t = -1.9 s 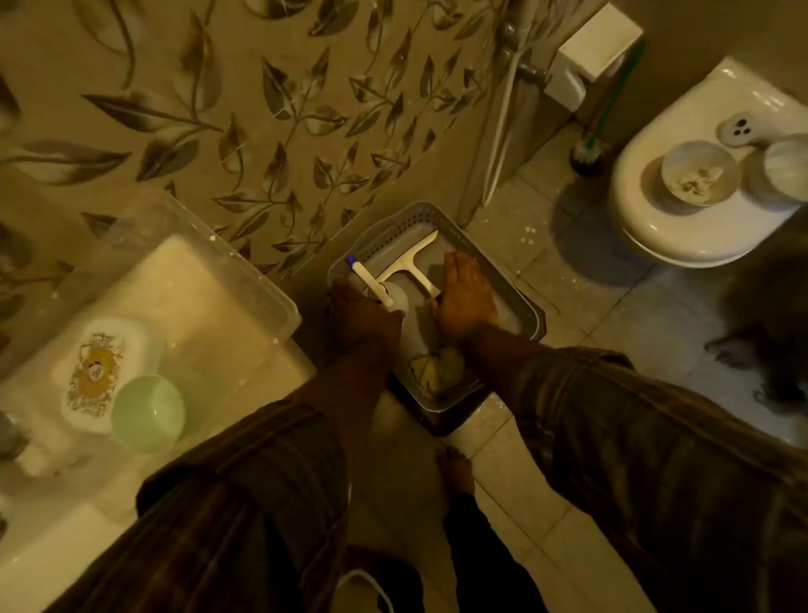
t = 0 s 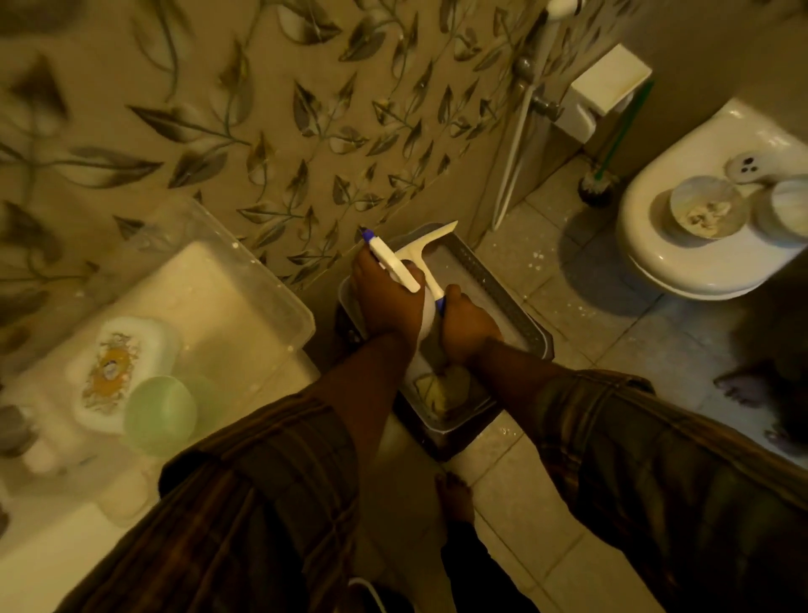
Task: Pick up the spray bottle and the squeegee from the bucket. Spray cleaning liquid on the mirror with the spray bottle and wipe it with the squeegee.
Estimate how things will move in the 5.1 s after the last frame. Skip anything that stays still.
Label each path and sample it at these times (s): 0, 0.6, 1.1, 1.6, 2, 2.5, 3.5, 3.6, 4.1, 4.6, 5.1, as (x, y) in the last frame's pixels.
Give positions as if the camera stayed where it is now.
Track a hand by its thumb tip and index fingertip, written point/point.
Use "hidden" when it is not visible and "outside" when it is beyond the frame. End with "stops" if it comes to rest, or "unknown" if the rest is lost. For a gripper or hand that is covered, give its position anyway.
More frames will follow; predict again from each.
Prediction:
white spray bottle with blue nozzle: (412, 298) outside hidden hidden hidden hidden hidden hidden hidden hidden hidden
white squeegee with blue grip: (420, 262) (305, 6) hidden hidden hidden hidden hidden hidden hidden hidden hidden
left hand: (408, 262)/(369, 250) outside unknown
right hand: (436, 324)/(440, 305) (327, 171)/(351, 157) unknown

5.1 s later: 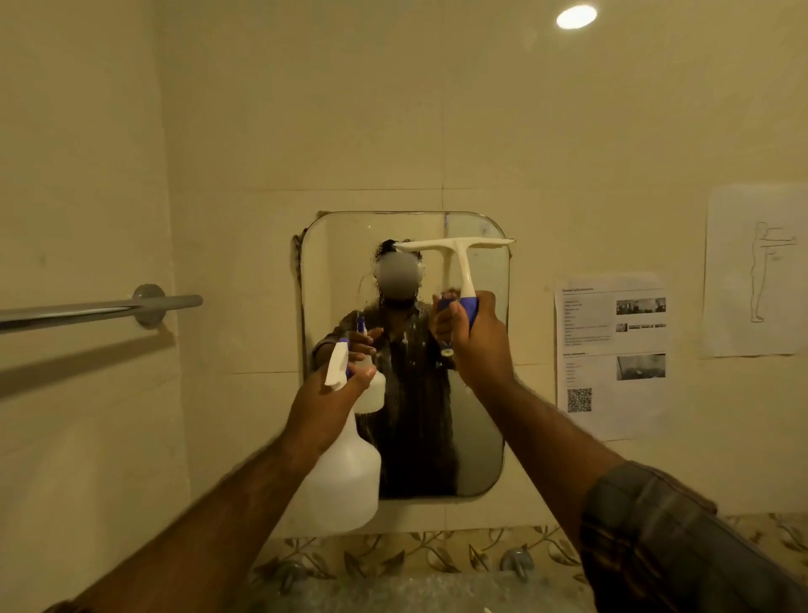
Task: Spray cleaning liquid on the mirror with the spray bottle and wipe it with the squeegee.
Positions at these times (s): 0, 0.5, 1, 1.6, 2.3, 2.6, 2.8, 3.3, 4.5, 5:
white spray bottle with blue nozzle: (342, 451) (361, 438) (379, 447) (364, 413) (319, 393) (324, 423) (331, 443) (328, 466) (266, 426) (274, 455)
white squeegee with blue grip: (463, 264) (476, 333) (480, 491) (455, 331) (410, 280) (416, 376) (419, 428) (419, 523) (344, 342) (353, 502)
left hand: (368, 364)/(346, 360) (377, 364)/(363, 360) (393, 375)/(384, 372) (380, 333)/(370, 340) (338, 312)/(329, 319) (346, 347)/(341, 353) (348, 368)/(349, 373) (345, 388)/(338, 386) (285, 345)/(291, 360) (292, 377)/(294, 389)
right hand: (453, 305)/(463, 300) (470, 382)/(477, 379) (478, 537)/(491, 535) (442, 374)/(440, 371) (404, 323)/(410, 315) (411, 423)/(419, 408) (413, 480)/(414, 480) (410, 575)/(407, 585) (340, 387)/(364, 364) (349, 557)/(359, 554)

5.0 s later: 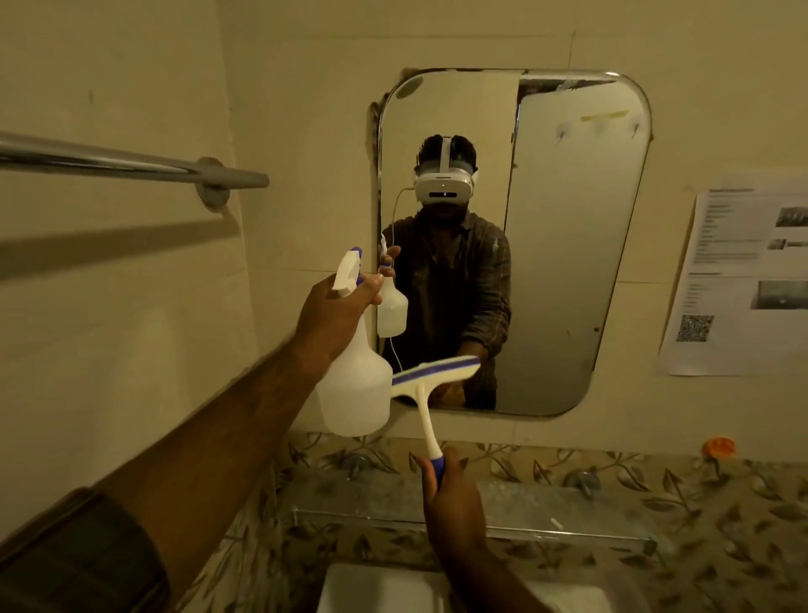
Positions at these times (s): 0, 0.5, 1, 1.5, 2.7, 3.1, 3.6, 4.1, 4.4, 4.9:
white spray bottle with blue nozzle: (355, 356) (399, 334) (483, 328) (440, 333) (458, 323) (462, 332) (485, 348) (391, 322) (366, 322) (371, 343)
white squeegee with blue grip: (424, 409) (533, 308) (624, 95) (554, 274) (643, 107) (598, 319) (572, 436) (531, 88) (514, 134) (469, 422)
left hand: (375, 274)/(373, 290) (432, 233)/(429, 276) (536, 225)/(521, 239) (467, 245)/(467, 260) (493, 235)/(485, 239) (497, 247)/(482, 257) (527, 256)/(494, 267) (417, 228)/(400, 233) (391, 229)/(370, 234) (390, 259)/(388, 265)
right hand: (421, 459)/(430, 457) (517, 355)/(503, 364) (605, 133)/(582, 159) (547, 323)/(542, 322) (623, 154)/(604, 176) (589, 364)/(581, 374) (570, 435)/(577, 442) (519, 133)/(515, 147) (498, 187)/(501, 190) (464, 466)/(473, 471)

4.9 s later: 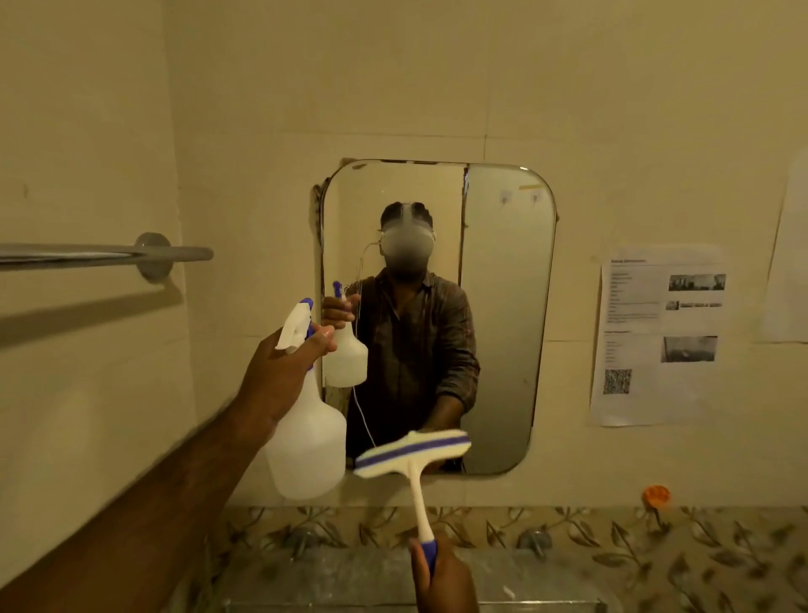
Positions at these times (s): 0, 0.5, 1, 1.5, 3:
white spray bottle with blue nozzle: (307, 412) (279, 409) (241, 401) (266, 421) (513, 484)
white squeegee with blue grip: (417, 487) (392, 241) (362, 224) (361, 453) (707, 511)
left hand: (326, 329)/(326, 334) (304, 319)/(304, 326) (262, 315)/(268, 322) (290, 336)/(292, 340) (549, 399)/(533, 386)
right hand: (411, 535)/(422, 541) (384, 283)/(391, 280) (350, 273)/(367, 268) (358, 504)/(371, 508) (721, 574)/(706, 589)

